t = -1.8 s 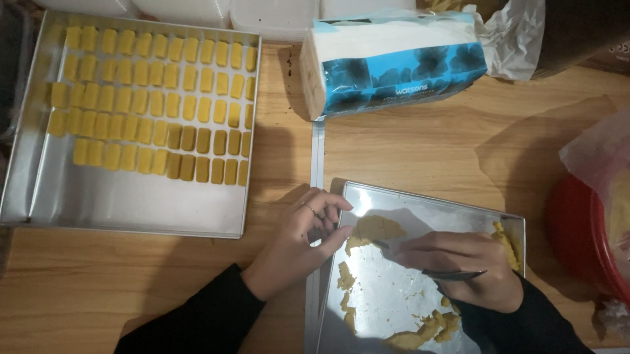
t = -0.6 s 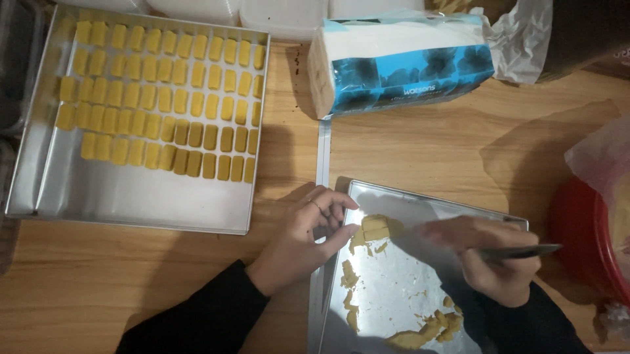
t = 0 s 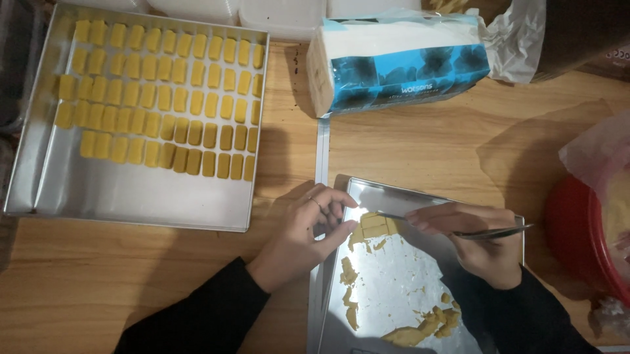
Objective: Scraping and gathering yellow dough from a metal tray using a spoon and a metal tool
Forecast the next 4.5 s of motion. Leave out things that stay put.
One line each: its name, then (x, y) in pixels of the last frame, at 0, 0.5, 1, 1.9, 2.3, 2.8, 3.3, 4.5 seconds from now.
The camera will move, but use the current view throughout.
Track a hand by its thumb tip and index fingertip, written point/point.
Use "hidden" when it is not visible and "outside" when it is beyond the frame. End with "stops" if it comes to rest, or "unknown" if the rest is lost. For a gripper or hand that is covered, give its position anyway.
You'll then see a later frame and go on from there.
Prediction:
metal spoon: (456, 229) (453, 228) (452, 227) (445, 229) (441, 235) (440, 239) (452, 230) (464, 224)
right hand: (435, 224)/(417, 235) (437, 227)/(417, 229) (432, 225)/(418, 230) (427, 224)/(412, 235) (427, 231)/(401, 239) (417, 233)/(396, 245) (411, 223)/(409, 209) (441, 221)/(428, 216)

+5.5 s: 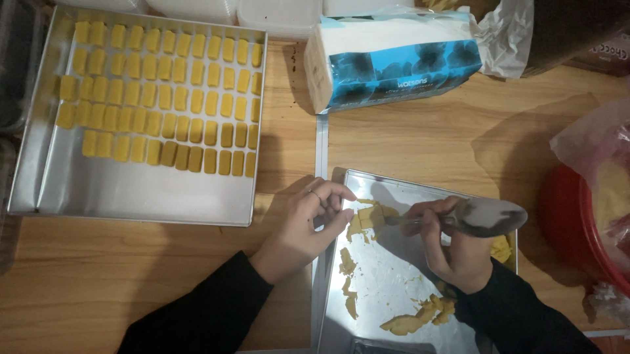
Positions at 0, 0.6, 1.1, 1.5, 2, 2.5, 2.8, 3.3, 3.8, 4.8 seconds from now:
metal spoon: (453, 219) (460, 206) (461, 212) (457, 207) (457, 208) (458, 208) (455, 208) (540, 254) outside (477, 217)
left hand: (349, 213)/(353, 200) (348, 212)/(352, 199) (348, 211)/(351, 200) (348, 213)/(352, 200) (348, 212)/(351, 200) (348, 212)/(352, 198) (351, 214)/(352, 200) (349, 213)/(348, 192) (338, 208)/(338, 196) (339, 199)/(340, 187)
right hand: (422, 213)/(408, 219) (441, 208)/(435, 203) (442, 210)/(437, 205) (444, 203)/(437, 198) (439, 208)/(438, 200) (441, 204)/(440, 198) (437, 208)/(436, 201) (596, 258)/(542, 247) outside (503, 211)/(471, 203)

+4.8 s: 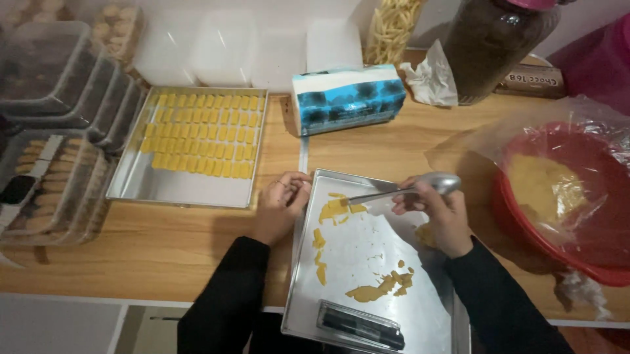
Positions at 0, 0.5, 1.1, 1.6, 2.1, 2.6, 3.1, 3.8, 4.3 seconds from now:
metal spoon: (405, 192) (399, 198) (397, 190) (397, 193) (390, 194) (393, 191) (397, 192) (393, 194) (391, 193)
left hand: (306, 186)/(307, 178) (309, 189)/(304, 173) (318, 176)/(316, 162) stops
right hand: (417, 183)/(402, 184) (421, 185)/(402, 189) (415, 174)/(397, 187) (414, 177)/(397, 190) (405, 179)/(388, 196) (410, 174)/(392, 188) (419, 176)/(397, 187) (414, 181)/(392, 194) (414, 180)/(391, 193)

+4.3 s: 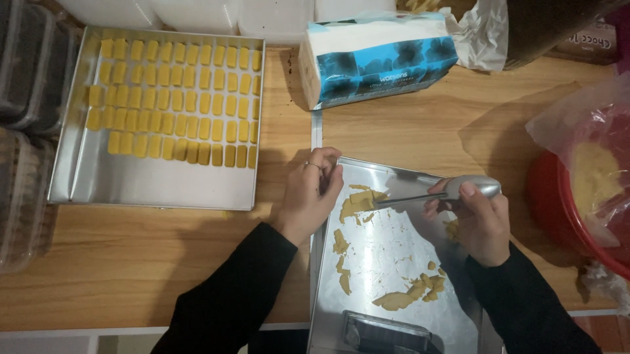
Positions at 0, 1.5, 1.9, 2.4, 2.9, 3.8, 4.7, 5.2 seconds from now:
metal spoon: (436, 196) (432, 195) (429, 194) (429, 194) (426, 195) (431, 195) (421, 191) (423, 186)
left hand: (336, 167)/(337, 156) (337, 168)/(340, 158) (336, 168)/(339, 158) (337, 168)/(338, 157) (340, 167)/(343, 157) (338, 214)/(335, 199) (353, 209)/(347, 201) (358, 194)/(359, 184)
right hand: (470, 184)/(433, 195) (461, 186)/(426, 191) (460, 182)/(428, 191) (457, 183)/(424, 189) (460, 184)/(424, 190) (466, 182)/(431, 191) (452, 175)/(420, 184) (458, 168)/(425, 176)

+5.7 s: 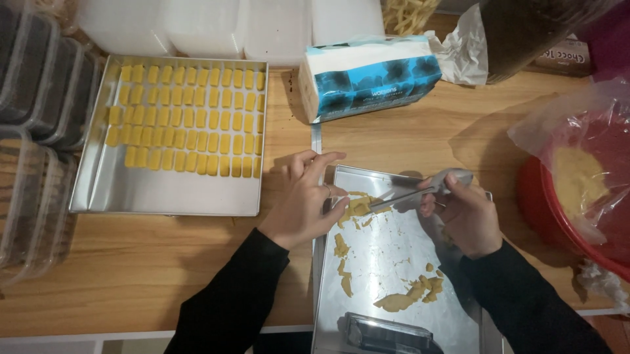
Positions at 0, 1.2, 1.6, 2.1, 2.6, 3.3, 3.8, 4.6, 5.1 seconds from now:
metal spoon: (420, 193) (431, 243) (451, 213) (442, 178) (435, 183) (429, 183) (426, 184) (424, 183) (428, 187)
left hand: (344, 202)/(341, 199) (368, 221)/(363, 208) (354, 213)/(350, 215) (353, 204)/(354, 197) (355, 218)/(353, 210) (359, 218)/(348, 215) (350, 201)/(348, 197) (350, 210)/(348, 200) (352, 210)/(350, 202)
right hand: (451, 175)/(423, 184) (448, 255)/(418, 245) (489, 215)/(472, 226) (460, 163)/(445, 181) (445, 165)/(433, 184) (437, 167)/(424, 184) (430, 171)/(421, 189) (407, 185)/(399, 181) (407, 187)/(398, 185)

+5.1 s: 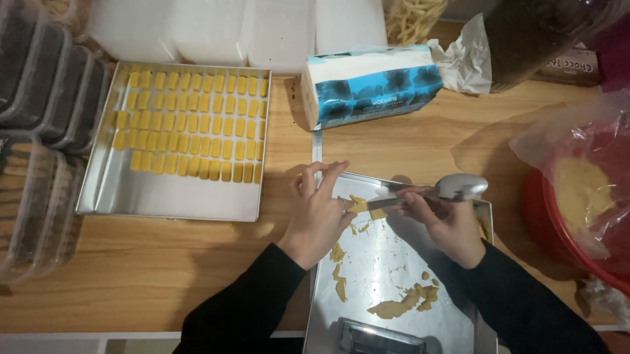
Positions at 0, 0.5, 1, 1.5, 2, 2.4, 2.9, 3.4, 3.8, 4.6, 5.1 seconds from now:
metal spoon: (425, 197) (424, 196) (422, 195) (419, 194) (416, 193) (413, 193) (411, 194) (413, 189) (431, 187) (426, 193) (425, 193)
rectangular yellow dough piece: (357, 207) (357, 208) (358, 208) (357, 209) (355, 208) (355, 207) (354, 207) (358, 202) (372, 205) (367, 213) (366, 217)
left hand: (350, 217)/(348, 209) (349, 215)/(349, 209) (348, 217)/(348, 208) (349, 216)/(348, 209) (344, 207)/(346, 200) (335, 200)/(351, 192) (333, 200)/(352, 188) (337, 191)/(351, 175) (377, 221)/(368, 189) (375, 214)/(379, 195) (378, 223)/(381, 193)
right hand: (404, 196)/(396, 193) (401, 195)/(395, 191) (402, 195)/(396, 193) (397, 194)/(392, 192) (394, 195)/(389, 194) (394, 196)/(387, 194) (391, 197)/(384, 193) (399, 190)/(390, 187) (420, 186)/(411, 184) (414, 196)/(400, 190) (412, 197)/(397, 193)

